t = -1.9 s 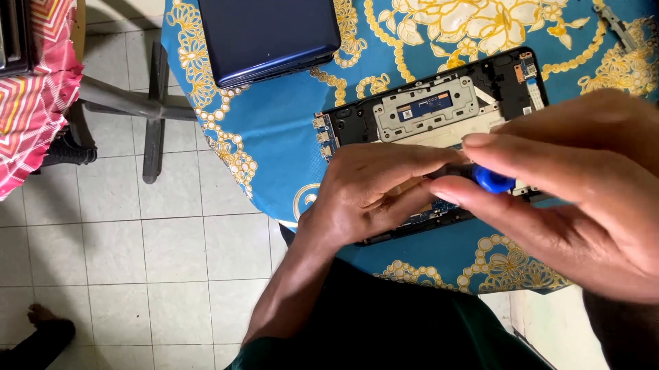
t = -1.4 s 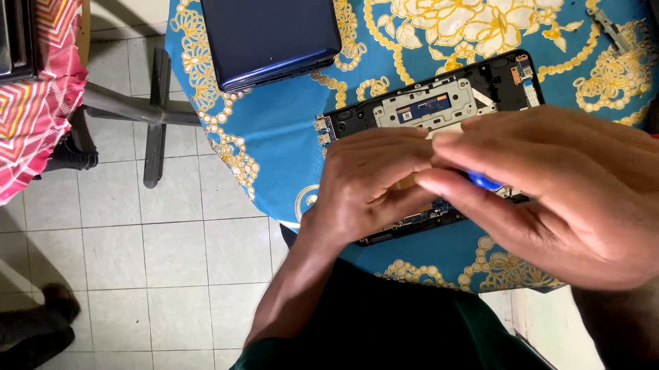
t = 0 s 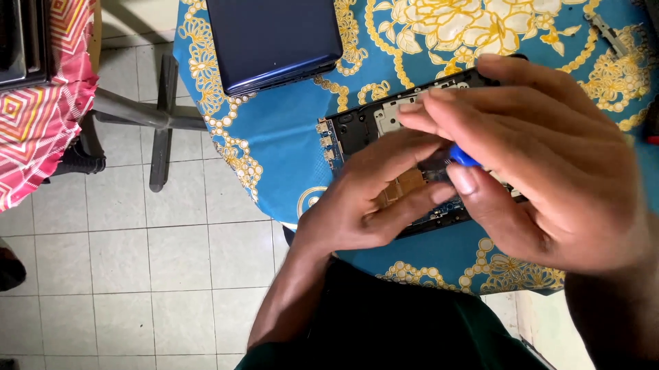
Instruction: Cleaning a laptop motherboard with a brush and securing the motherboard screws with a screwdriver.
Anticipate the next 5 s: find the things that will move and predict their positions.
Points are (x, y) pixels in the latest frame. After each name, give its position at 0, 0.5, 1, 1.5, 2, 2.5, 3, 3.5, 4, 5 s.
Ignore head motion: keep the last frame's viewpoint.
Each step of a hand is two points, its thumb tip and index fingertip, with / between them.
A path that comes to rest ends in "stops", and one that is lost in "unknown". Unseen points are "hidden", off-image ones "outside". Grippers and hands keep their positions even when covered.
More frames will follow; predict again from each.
screwdriver with black handle and blue cap: (445, 160) (465, 171) (497, 204) (482, 194) (477, 193) hidden hidden hidden hidden (451, 232)
left hand: (441, 188)/(446, 135) (442, 192)/(450, 152) (468, 228)/(473, 190) (454, 216)/(459, 181) (451, 215)/(455, 180) (451, 231)/(455, 218) (462, 251)/(466, 221) (459, 255)/(463, 230) (458, 254)/(463, 230) (450, 234)/(423, 218)
right hand: (461, 159)/(442, 98) (460, 204)/(461, 100) (480, 216)/(496, 149) (476, 209)/(477, 146) (465, 200)/(474, 144) (453, 236)/(429, 202) (471, 247)/(448, 222) (480, 260)/(447, 234) (475, 255)/(447, 244) (422, 246)/(450, 211)

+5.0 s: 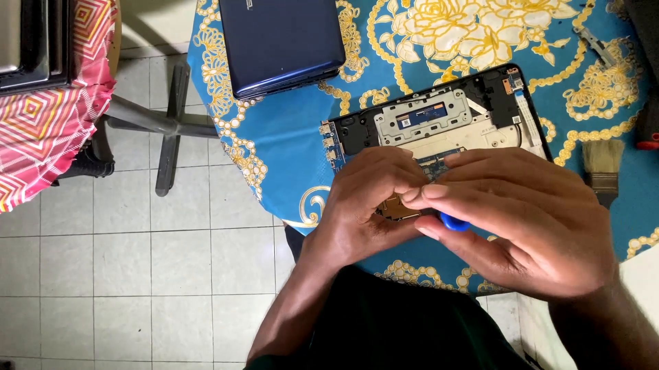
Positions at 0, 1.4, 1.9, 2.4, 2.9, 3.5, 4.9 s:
screwdriver with black handle and blue cap: (441, 216) (427, 230) (417, 236) hidden hidden hidden hidden
left hand: (440, 218)/(416, 205) (405, 225)/(403, 203) (415, 229)/(396, 215) (409, 234)/(411, 217) (413, 239)/(413, 232) (405, 250)/(414, 234) (410, 239)/(417, 215)
right hand: (414, 231)/(438, 193) (401, 231)/(396, 202) (404, 244)/(410, 213) (381, 265)/(391, 223) (443, 261)/(387, 218) (410, 267)/(392, 242) (422, 230)/(385, 212)

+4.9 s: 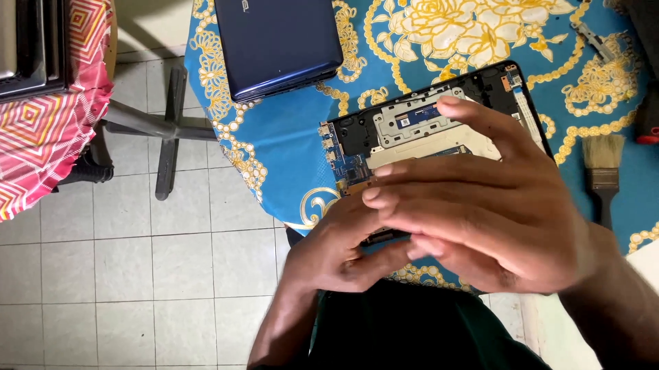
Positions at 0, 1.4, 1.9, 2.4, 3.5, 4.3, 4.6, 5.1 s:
screwdriver with black handle and blue cap: hidden (359, 196) (319, 172) (327, 167) (333, 168) (332, 161) (333, 161) (397, 185)
left hand: (412, 238)/(419, 214) (376, 223)/(365, 192) (331, 195)/(305, 153) (347, 201)/(321, 155) (347, 201)/(327, 159) (366, 197)/(326, 152) (366, 195)/(327, 151) (383, 202)/(383, 167)
right hand: (425, 230)/(387, 212) (424, 216)/(393, 144) (367, 227)/(355, 179) (360, 215)/(357, 184) (363, 214)/(357, 185) (405, 189)/(398, 143) (406, 188)/(400, 138) (416, 187)/(412, 160)

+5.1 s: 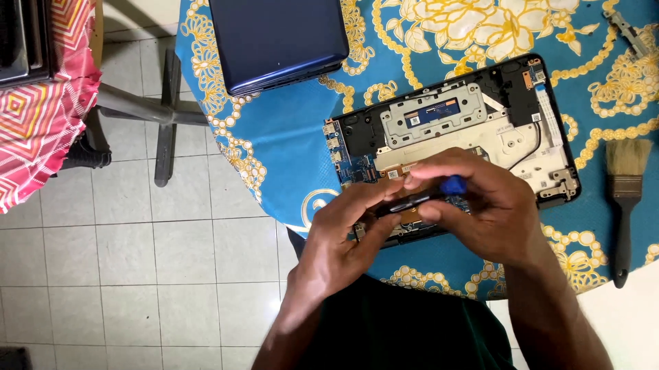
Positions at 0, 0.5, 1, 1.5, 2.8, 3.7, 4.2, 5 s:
screwdriver with black handle and blue cap: (407, 201) (496, 195) (496, 191) (480, 196) (516, 211) (461, 230) (458, 225) (435, 254)
left hand: (391, 219)/(392, 182) (373, 200)/(375, 187) (370, 199)/(377, 185) (370, 198)/(377, 184) (390, 219)/(377, 185) stops
right hand: (428, 205)/(425, 175) (551, 196)/(547, 180) (565, 190)/(557, 181) (508, 219)/(522, 187) (586, 213)/(595, 182) (482, 287)/(544, 300) (559, 243)/(582, 276) (494, 343)/(531, 349)

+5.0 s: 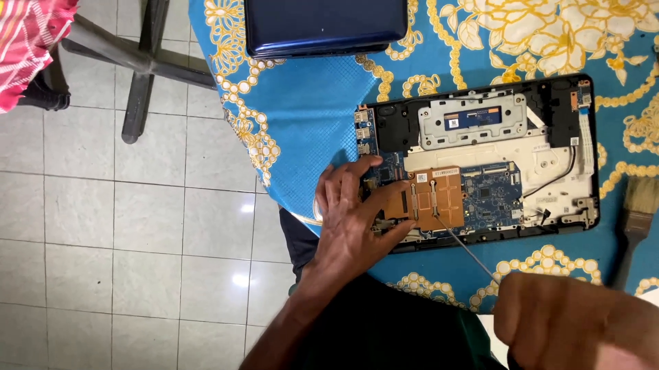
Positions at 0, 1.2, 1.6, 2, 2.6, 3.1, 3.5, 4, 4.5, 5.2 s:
screwdriver with black handle and blue cap: (496, 281) (520, 261) (522, 276) (514, 269) (511, 270) (510, 269) (514, 271) (518, 268) (525, 271) (479, 264)
right hand: outside (610, 334)/(631, 321) (581, 300)/(593, 320) (593, 339)/(611, 343) (619, 351)/(605, 356) (605, 322)/(616, 345) (601, 333)/(612, 346) (597, 328)/(610, 339) (595, 323)/(619, 335) (538, 328)/(566, 338)

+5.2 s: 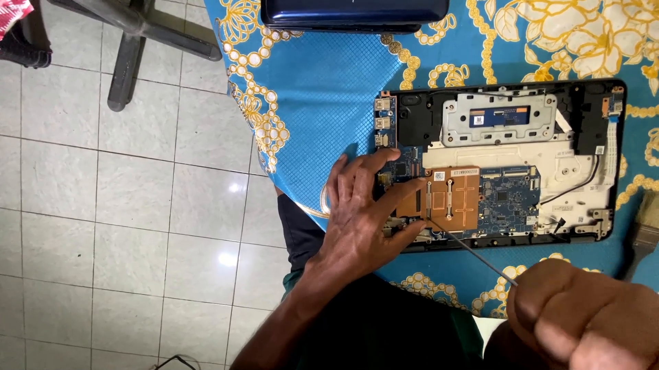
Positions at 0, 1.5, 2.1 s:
screwdriver with black handle and blue cap: (514, 284) (505, 296) (543, 298)
right hand: (591, 367)/outside outside outside

